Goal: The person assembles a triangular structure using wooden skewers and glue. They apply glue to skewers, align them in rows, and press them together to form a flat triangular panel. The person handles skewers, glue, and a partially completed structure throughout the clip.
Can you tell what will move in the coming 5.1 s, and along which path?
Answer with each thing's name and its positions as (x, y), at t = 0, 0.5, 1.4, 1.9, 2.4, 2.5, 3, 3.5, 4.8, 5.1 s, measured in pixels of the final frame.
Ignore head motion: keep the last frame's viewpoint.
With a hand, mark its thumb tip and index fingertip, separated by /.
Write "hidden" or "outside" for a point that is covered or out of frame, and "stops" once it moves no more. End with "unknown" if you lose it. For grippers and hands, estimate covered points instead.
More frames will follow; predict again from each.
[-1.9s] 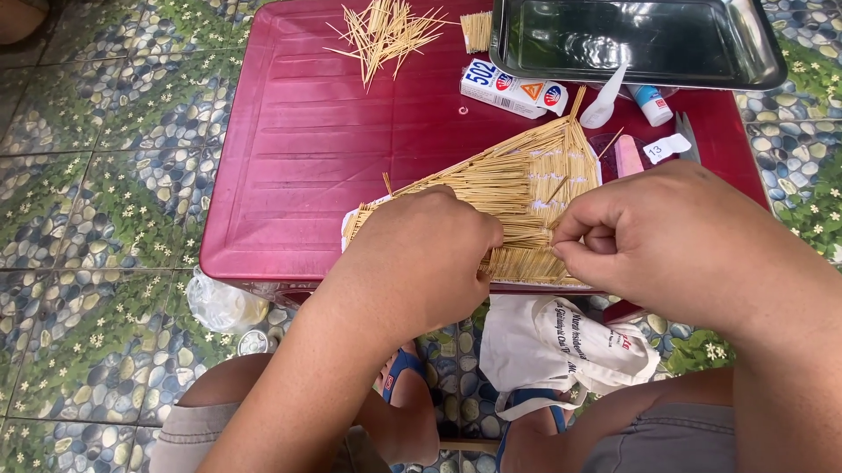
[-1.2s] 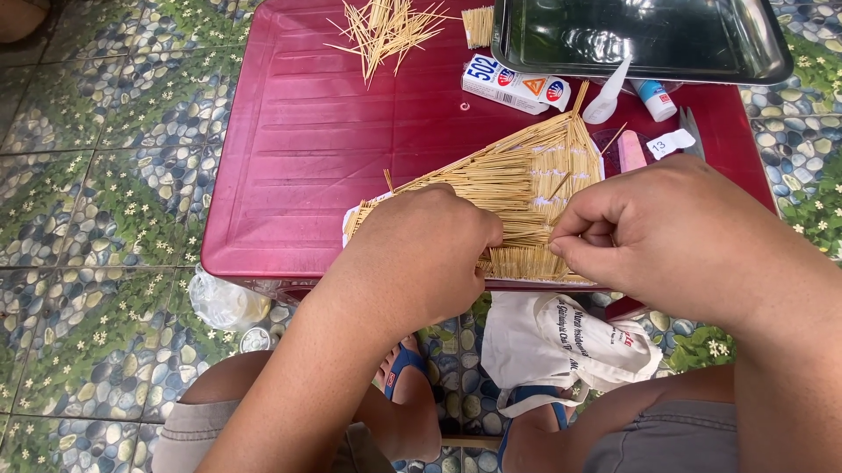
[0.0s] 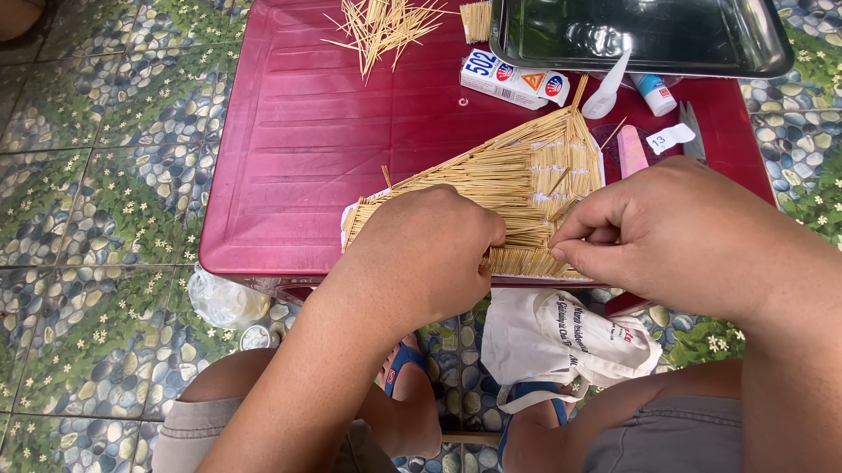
left hand: (464, 265)/(471, 259) (471, 265)/(473, 260) (476, 268)/(474, 260) stops
right hand: (565, 248)/(575, 277) (572, 244)/(602, 282) (558, 262)/(564, 268) (570, 256)/(582, 281) (578, 266)/(581, 289) (581, 268)/(577, 286) (589, 267)/(585, 278) (587, 272)/(583, 281) (582, 273)/(570, 271) (586, 267)/(594, 290)

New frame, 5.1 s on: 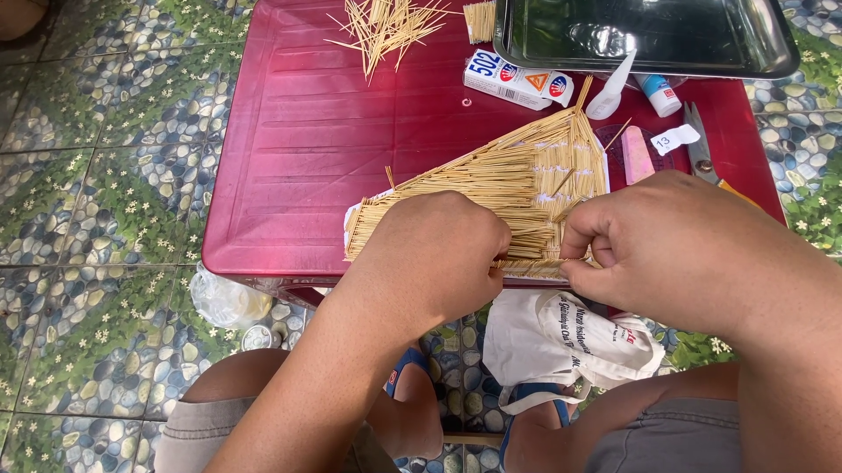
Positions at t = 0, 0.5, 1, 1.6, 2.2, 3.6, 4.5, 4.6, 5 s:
right hand: (591, 268)/(598, 292) (600, 266)/(604, 288) (586, 268)/(580, 288) (585, 269)/(594, 295) (588, 269)/(590, 294) (589, 267)/(592, 290) (589, 269)/(595, 294) (591, 269)/(592, 294) (589, 269)/(582, 290)

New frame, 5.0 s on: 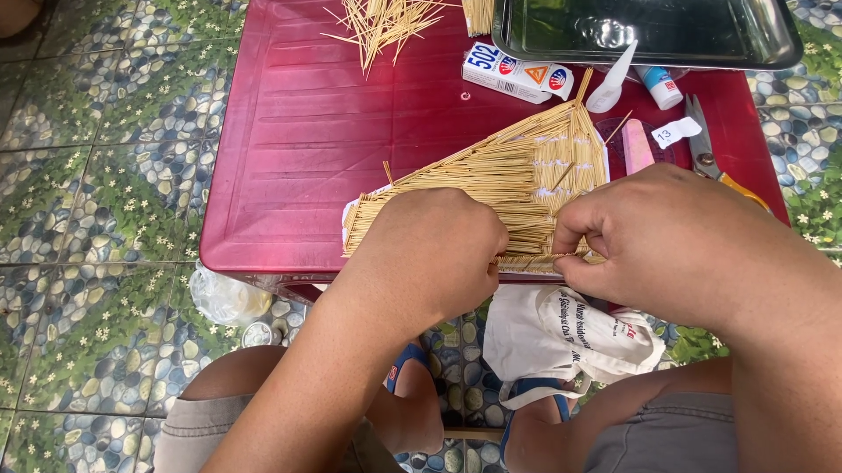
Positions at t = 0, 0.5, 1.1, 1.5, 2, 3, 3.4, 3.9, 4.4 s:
right hand: (588, 264)/(582, 285) (572, 262)/(570, 276) (555, 258)/(558, 277) (549, 259)/(558, 270) (545, 261)/(558, 272) (552, 262)/(561, 276) (554, 275)/(549, 260) (588, 274)/(577, 255) (596, 267)/(608, 287)

